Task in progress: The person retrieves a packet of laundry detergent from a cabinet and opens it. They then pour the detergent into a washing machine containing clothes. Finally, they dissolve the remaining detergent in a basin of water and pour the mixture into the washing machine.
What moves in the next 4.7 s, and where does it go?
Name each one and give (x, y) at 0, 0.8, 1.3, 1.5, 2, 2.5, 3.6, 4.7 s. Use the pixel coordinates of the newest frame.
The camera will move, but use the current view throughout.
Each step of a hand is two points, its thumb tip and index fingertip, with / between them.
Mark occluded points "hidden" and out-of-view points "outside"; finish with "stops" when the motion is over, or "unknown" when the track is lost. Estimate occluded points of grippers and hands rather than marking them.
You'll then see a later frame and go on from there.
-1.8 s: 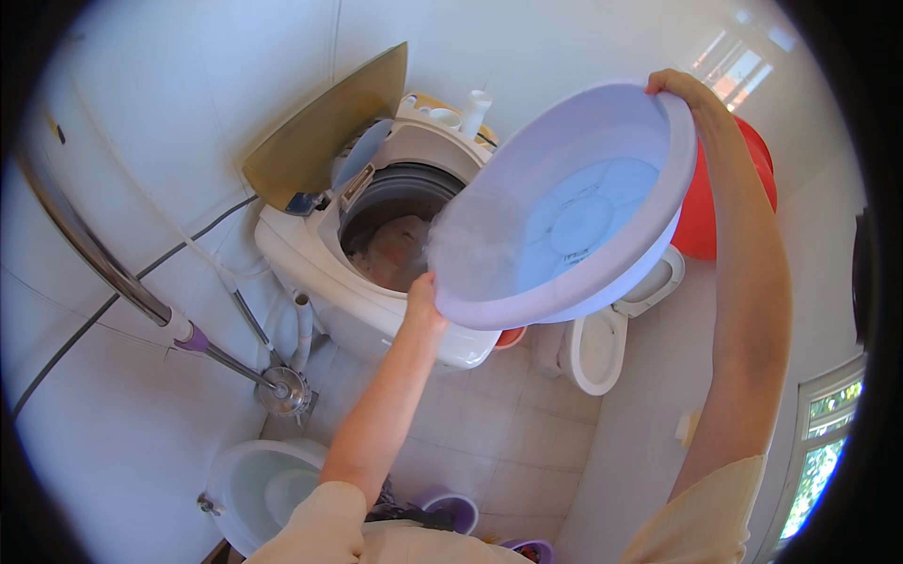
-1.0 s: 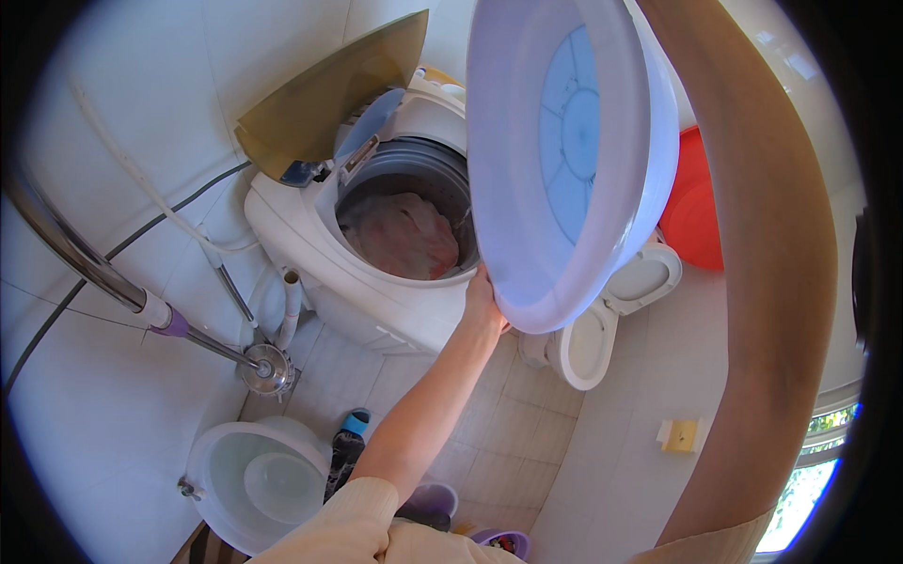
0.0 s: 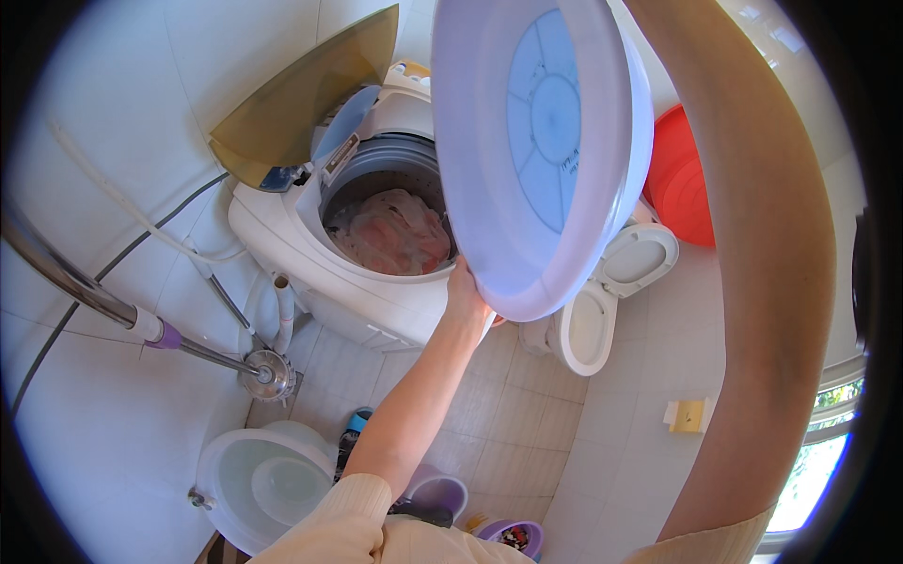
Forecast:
large lavender plastic basin: (543, 141) (540, 233) (515, 468) (446, 514) (422, 508) (439, 519) stops
small translucent plastic basin: (289, 488) (289, 488) (289, 488) (289, 488) (289, 488) (289, 488) (291, 493) (465, 551)
left hand: (462, 253)/(486, 241) (376, 198)/(395, 198) (445, 460)/(446, 441) (409, 494)/(404, 479) outside outside outside/(284, 562) (438, 523)/(440, 520)
right hand: outside (710, 209)/(701, 200) (541, 533)/(547, 524) (471, 563)/(474, 558) (441, 553)/(444, 552) (391, 548)/(393, 543) (318, 519)/(329, 503) outside

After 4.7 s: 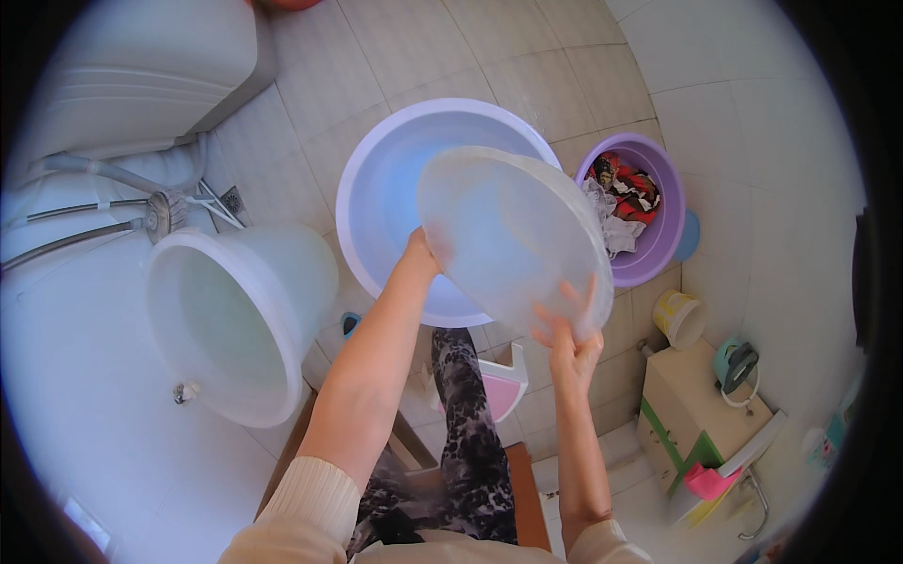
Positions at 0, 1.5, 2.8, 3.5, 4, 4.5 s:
large lavender plastic basin: (430, 197) (430, 197) (430, 197) (457, 219) (513, 192) (457, 128)
small translucent plastic basin: (514, 243) (412, 241) (204, 321) (230, 359) (216, 344) (216, 344)
left hand: (453, 217)/(459, 210) (392, 314)/(354, 280) (263, 390)/(226, 367) (242, 388)/(259, 377) (248, 364)/(243, 358) (179, 222)/(196, 217)
right hand: (563, 317)/(579, 282) (481, 214)/(464, 217) (490, 261)/(496, 233) (517, 298)/(521, 289) (579, 318)/(584, 300) (611, 270)/(602, 248)

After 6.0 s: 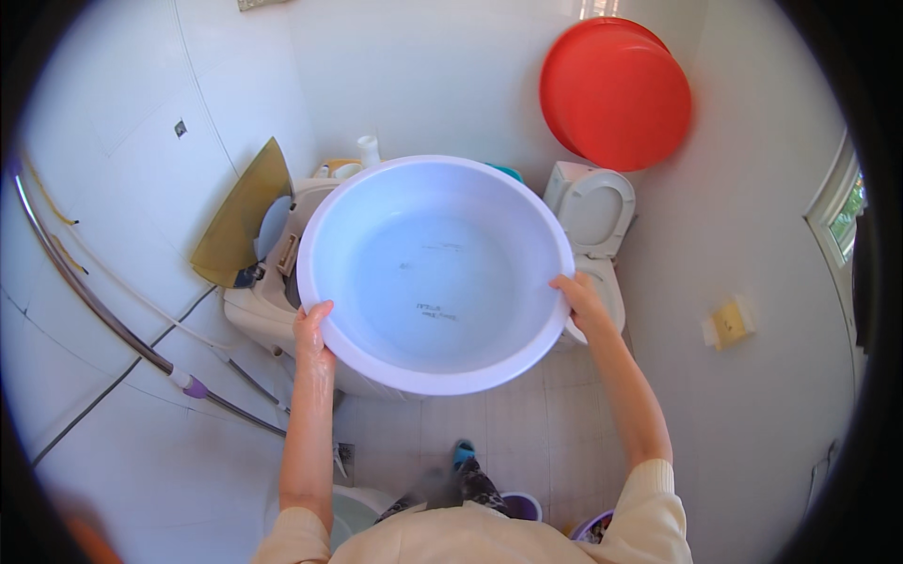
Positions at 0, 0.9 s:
large lavender plastic basin: (436, 275) (382, 257)
left hand: (330, 305)/(326, 292) (311, 302)/(308, 300)
right hand: (554, 283)/(551, 277) (365, 237)/(377, 215)

